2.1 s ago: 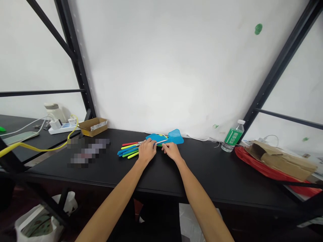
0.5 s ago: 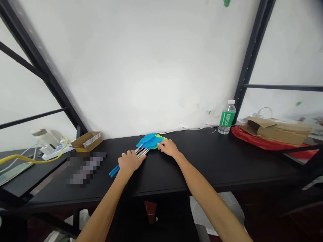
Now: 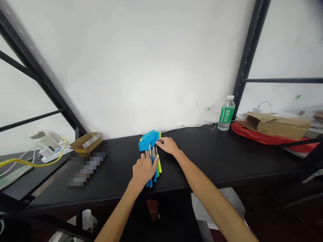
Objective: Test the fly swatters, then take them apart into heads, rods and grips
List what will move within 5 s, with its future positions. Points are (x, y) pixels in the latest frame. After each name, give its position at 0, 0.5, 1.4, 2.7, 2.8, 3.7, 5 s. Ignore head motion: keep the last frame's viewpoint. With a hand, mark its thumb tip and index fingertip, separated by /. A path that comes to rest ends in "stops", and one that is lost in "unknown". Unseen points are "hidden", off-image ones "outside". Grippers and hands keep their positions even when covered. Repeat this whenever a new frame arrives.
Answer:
bunch of colorful fly swatters: (151, 153) (154, 150) (149, 150) (143, 152) (143, 151) (134, 155) (123, 154)
blue telescopic fly swatter: hidden hidden (163, 151) (161, 153) (162, 153) (174, 141) (172, 139)
left hand: (157, 158)/(148, 153) (163, 153)/(158, 144) (139, 156)/(141, 150) (152, 165)/(153, 155) (151, 165)/(152, 155) (160, 164)/(165, 156) (148, 157)/(149, 146)
right hand: (157, 143)/(157, 143) (158, 143)/(159, 136) (160, 144)/(161, 137) (159, 146)/(159, 140) (160, 146)/(160, 137) (174, 130)/(173, 132) (179, 129)/(175, 131)

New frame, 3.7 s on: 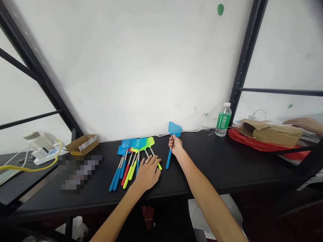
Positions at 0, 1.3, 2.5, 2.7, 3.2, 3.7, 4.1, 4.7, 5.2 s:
bunch of colorful fly swatters: (131, 159) (120, 158) stops
blue telescopic fly swatter: (172, 145) (170, 143) (167, 146) (169, 145) (165, 139) (166, 140) (166, 139) (159, 138) (151, 142)
green telescopic fly swatter: (153, 153) hidden (132, 155) stops
left hand: (158, 168)/(162, 161) (146, 161)/(147, 150) (155, 156)/(154, 159) (155, 155)/(154, 157) (157, 149)/(157, 147) (152, 146)/(152, 148) (141, 146)/(144, 146) (147, 144)/(151, 147) (139, 141)/(142, 148)
right hand: (173, 134)/(172, 136) (178, 133)/(174, 135) (182, 133)/(179, 135) (188, 133)/(183, 134) (163, 136)/(161, 142) (173, 133)/(169, 138) (181, 132)/(176, 136) (172, 133)/(169, 136) (168, 133)/(165, 138)

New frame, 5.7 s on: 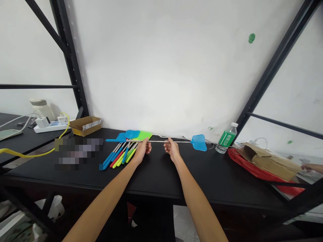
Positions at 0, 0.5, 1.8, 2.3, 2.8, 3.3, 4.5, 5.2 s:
blue telescopic fly swatter: (155, 141) (157, 141) (152, 141) (150, 143) (145, 144) (163, 144) (173, 144) (174, 142)
left hand: (148, 139)/(149, 147) (146, 139)/(142, 145) (145, 139)/(141, 144) (140, 137)/(139, 143) (150, 139)/(148, 148) (135, 134)/(139, 143) (149, 139)/(147, 149) (160, 145)/(159, 153)
right hand: (169, 137)/(165, 142) (174, 139)/(171, 144) (179, 139)/(175, 140) (191, 142)/(184, 144) (176, 137)/(169, 140) (191, 142)/(184, 139) (189, 139)/(181, 141) (173, 137)/(170, 140)

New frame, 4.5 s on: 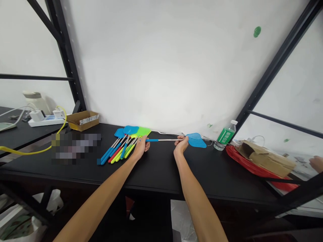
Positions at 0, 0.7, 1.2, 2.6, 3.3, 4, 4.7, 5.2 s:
blue telescopic fly swatter: (172, 140) (173, 138) (175, 135) (182, 148) (185, 149) stops
green telescopic fly swatter: (136, 142) (136, 142) (136, 142) (136, 142) (136, 139) (155, 140) (159, 140) (160, 141)
left hand: (148, 135)/(146, 145) (158, 141)/(157, 149) (159, 148)/(158, 148) (137, 143)/(140, 140) (136, 139)/(139, 135) (155, 141)/(159, 137) (156, 143)/(156, 142) (157, 144)/(155, 144)
right hand: (188, 136)/(180, 138) (172, 133)/(169, 136) (169, 137)/(170, 134) (180, 145)/(178, 144) (179, 140)/(179, 135) (161, 135)/(159, 135) (164, 135)/(165, 135) (165, 134)/(166, 136)

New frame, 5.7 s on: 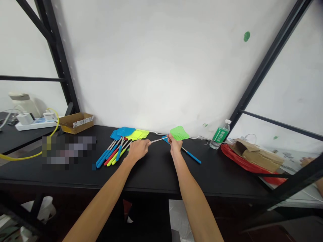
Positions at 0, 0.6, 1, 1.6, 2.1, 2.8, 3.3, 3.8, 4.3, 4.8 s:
green telescopic fly swatter: (160, 140) (161, 139) (162, 138) (164, 138) stops
right hand: (169, 133)/(170, 135) (177, 132)/(177, 135) (178, 132)/(177, 134) (163, 134)/(159, 139) (166, 133)/(162, 138) (175, 132)/(169, 137) (180, 133)/(175, 137) (178, 133)/(173, 136) (169, 133)/(165, 137) (168, 133)/(163, 138)

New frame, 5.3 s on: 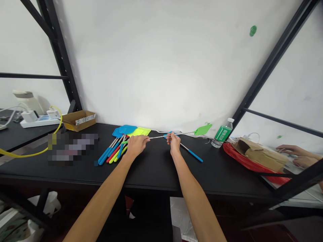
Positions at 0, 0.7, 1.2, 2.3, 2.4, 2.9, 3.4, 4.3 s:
green telescopic fly swatter: (168, 136) (169, 136) (169, 134) (156, 133) (154, 133) (146, 133) (140, 134) (140, 137)
left hand: (149, 139)/(149, 138) (141, 136)/(141, 136) (140, 134)/(141, 129) (129, 128)/(131, 137) (131, 128)/(134, 137) (137, 131)/(136, 138) (140, 131)/(139, 138) (130, 130)/(134, 136)
right hand: (172, 131)/(167, 135) (182, 131)/(177, 135) (184, 131)/(178, 135) (174, 131)/(170, 133) (171, 132)/(169, 133) (174, 132)/(171, 133) (168, 135)/(166, 134) (189, 135)/(181, 139)

